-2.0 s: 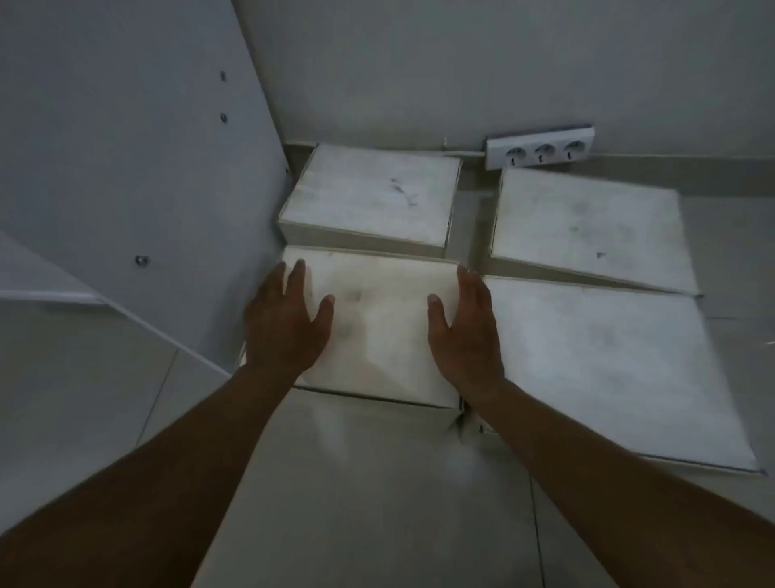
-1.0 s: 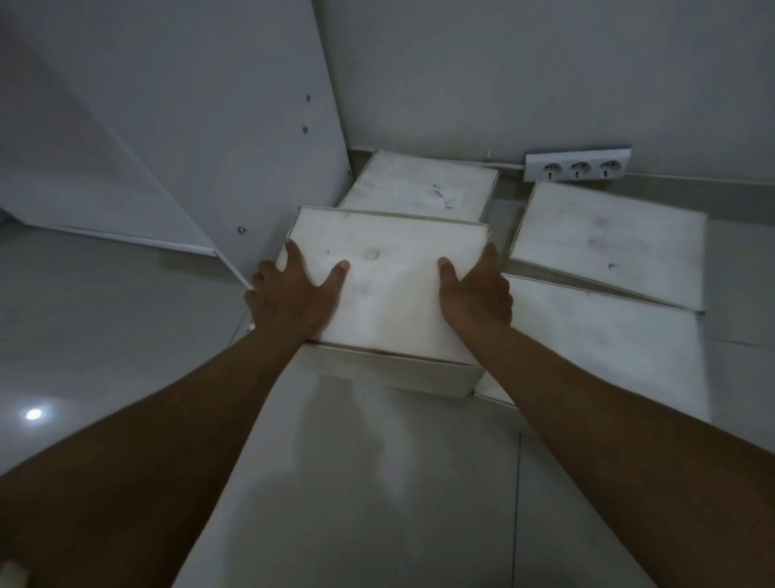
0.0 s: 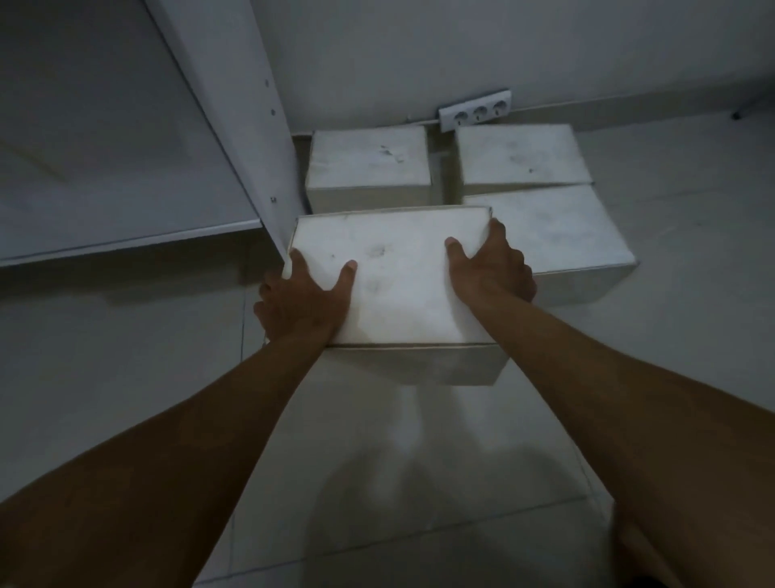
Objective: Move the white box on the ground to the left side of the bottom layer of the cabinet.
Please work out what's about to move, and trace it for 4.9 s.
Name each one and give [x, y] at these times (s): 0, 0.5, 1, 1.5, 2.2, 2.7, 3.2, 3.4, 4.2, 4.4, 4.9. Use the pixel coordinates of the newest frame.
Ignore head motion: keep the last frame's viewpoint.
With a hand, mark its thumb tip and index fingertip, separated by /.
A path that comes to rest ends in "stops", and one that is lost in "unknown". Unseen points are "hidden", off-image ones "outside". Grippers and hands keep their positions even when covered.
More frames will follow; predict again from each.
white box with two round smudges: [397, 285] [293, 381] [144, 390] [189, 393] [182, 397] [201, 365] [219, 359] [219, 361] [232, 304] [233, 286] [241, 266]
left hand: [351, 263]/[292, 249] [249, 346]/[203, 315] [92, 372]/[37, 354] [152, 385]/[101, 370] [180, 465]/[182, 384] [158, 406]/[160, 361] [188, 359]/[161, 353] [215, 380]/[182, 341] [231, 360]/[221, 306] [248, 345]/[220, 290] [247, 311]/[227, 258]
right hand: [454, 236]/[496, 222] [370, 337]/[425, 327] [205, 337]/[264, 309] [236, 355]/[280, 327] [204, 349]/[227, 312] [238, 348]/[277, 319] [247, 372]/[293, 344] [236, 405]/[257, 363] [265, 352]/[312, 301] [265, 333]/[313, 289] [271, 306]/[294, 287]

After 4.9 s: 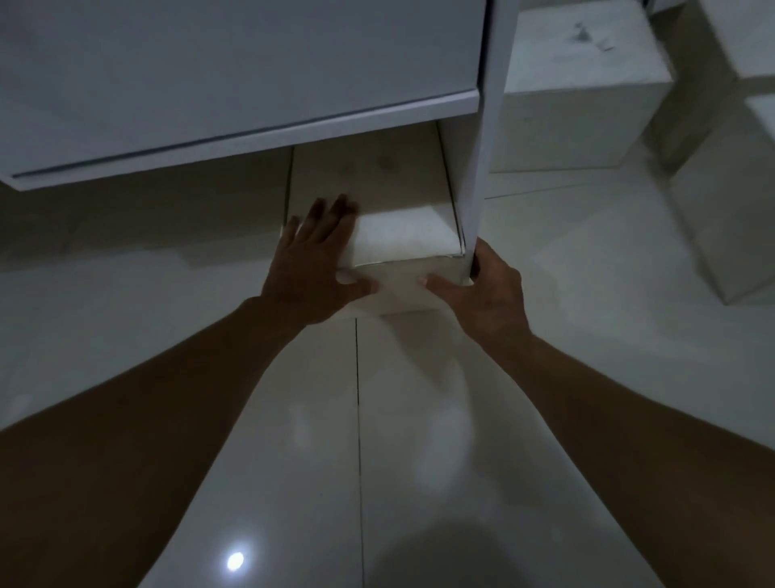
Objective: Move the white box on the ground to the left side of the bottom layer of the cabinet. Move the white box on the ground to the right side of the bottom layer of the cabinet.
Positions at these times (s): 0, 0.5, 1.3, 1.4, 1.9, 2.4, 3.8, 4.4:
white box with two round smudges: [373, 212] [370, 210] [347, 211] stops
plain white box: [730, 200] [730, 200] [730, 200] [730, 200] [730, 200] [730, 200] outside outside
left hand: [377, 282]/[350, 199] [377, 275]/[348, 192] [645, 122]/[625, 35] [757, 57]/outside outside outside outside/[769, 120] outside/[700, 122]
right hand: [419, 277]/[448, 247] [420, 278]/[460, 244] outside outside outside outside outside outside

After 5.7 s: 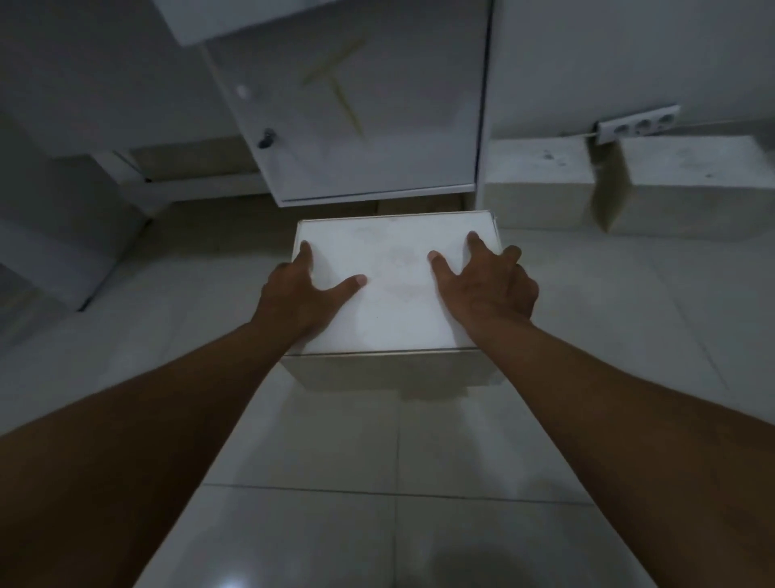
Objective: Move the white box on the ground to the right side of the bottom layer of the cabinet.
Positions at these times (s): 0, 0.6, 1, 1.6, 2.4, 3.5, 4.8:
plain white box: [394, 291] [237, 296] [237, 322] [265, 320] [290, 301] [308, 296] [336, 239]
left hand: [362, 274]/[301, 241] [243, 282]/[221, 252] [243, 311]/[220, 286] [269, 366]/[273, 308] [264, 329]/[268, 291] [315, 350]/[323, 302] [340, 278]/[339, 236]
right hand: [436, 251]/[477, 232] [307, 270]/[348, 262] [294, 303]/[330, 291] [310, 305]/[335, 288] [327, 298]/[358, 279] [334, 345]/[360, 305] [354, 273]/[386, 241]

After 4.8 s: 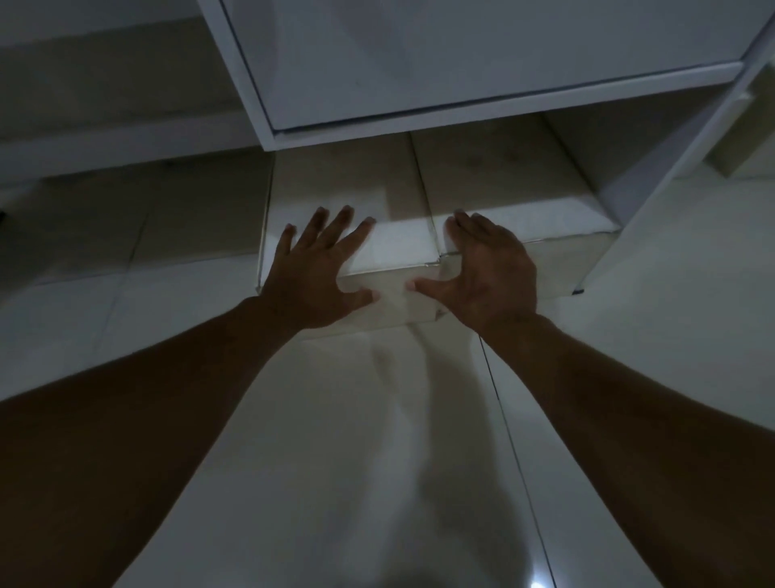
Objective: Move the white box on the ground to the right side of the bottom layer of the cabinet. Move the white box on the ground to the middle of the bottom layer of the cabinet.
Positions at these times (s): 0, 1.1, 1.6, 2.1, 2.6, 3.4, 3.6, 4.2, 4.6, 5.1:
plain white box: [354, 218] [334, 218] stops
white box with a small dark hook mark: [748, 139] [748, 139] [748, 139] [748, 139] [748, 139] [748, 139] [748, 139] [772, 119] outside outside
left hand: [380, 289]/[368, 212] [486, 256]/[482, 200] outside unknown
right hand: [408, 279]/[457, 213] [587, 270]/[612, 212] outside unknown

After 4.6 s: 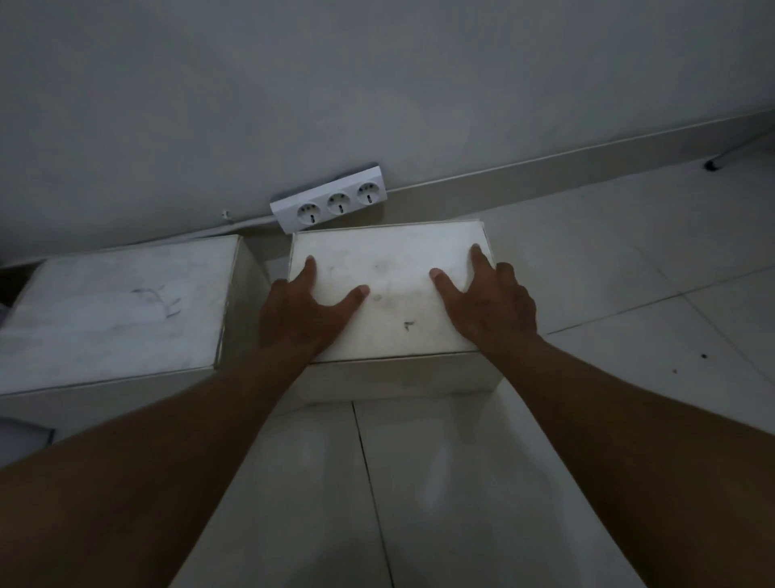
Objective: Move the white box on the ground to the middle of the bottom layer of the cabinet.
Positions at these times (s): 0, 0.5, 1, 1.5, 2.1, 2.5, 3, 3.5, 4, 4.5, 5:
white box with a small dark hook mark: [391, 299] [385, 314] [197, 587] hidden hidden hidden hidden hidden hidden hidden hidden
left hand: [364, 285]/[307, 257] [340, 293]/[272, 237] outside unknown
right hand: [437, 269]/[479, 245] [457, 281]/[525, 245] outside/[684, 418] unknown

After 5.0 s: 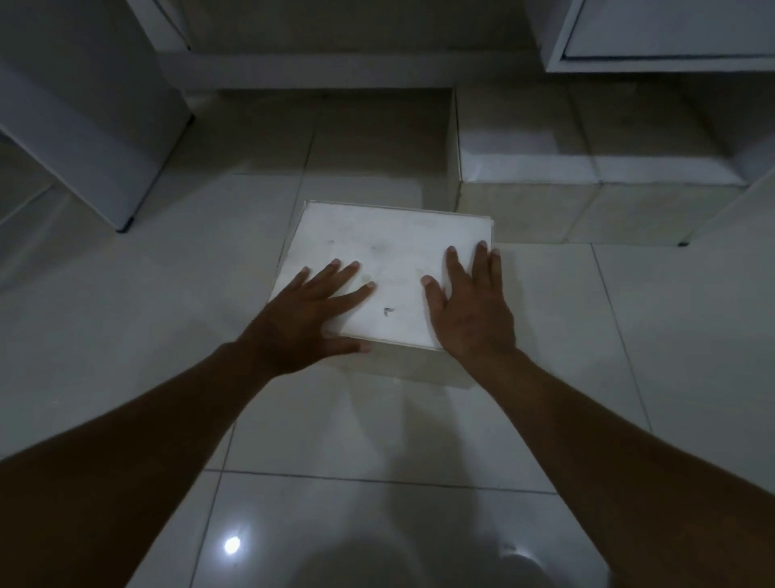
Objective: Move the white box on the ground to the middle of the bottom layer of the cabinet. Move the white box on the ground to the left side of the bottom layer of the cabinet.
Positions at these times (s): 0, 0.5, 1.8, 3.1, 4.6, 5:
white box with a small dark hook mark: [385, 281] [374, 266] [406, 248] [414, 152] [423, 116] [423, 116]
left hand: [366, 344]/[370, 277] [363, 308]/[293, 293] [407, 335]/[407, 252] [423, 228]/[413, 161] [449, 191]/[438, 159] [683, 108]/[678, 65]
right hand: [431, 278]/[455, 246] [397, 243]/[435, 205] [440, 319]/[460, 268] [447, 220]/[476, 171] [500, 208]/[510, 171] outside

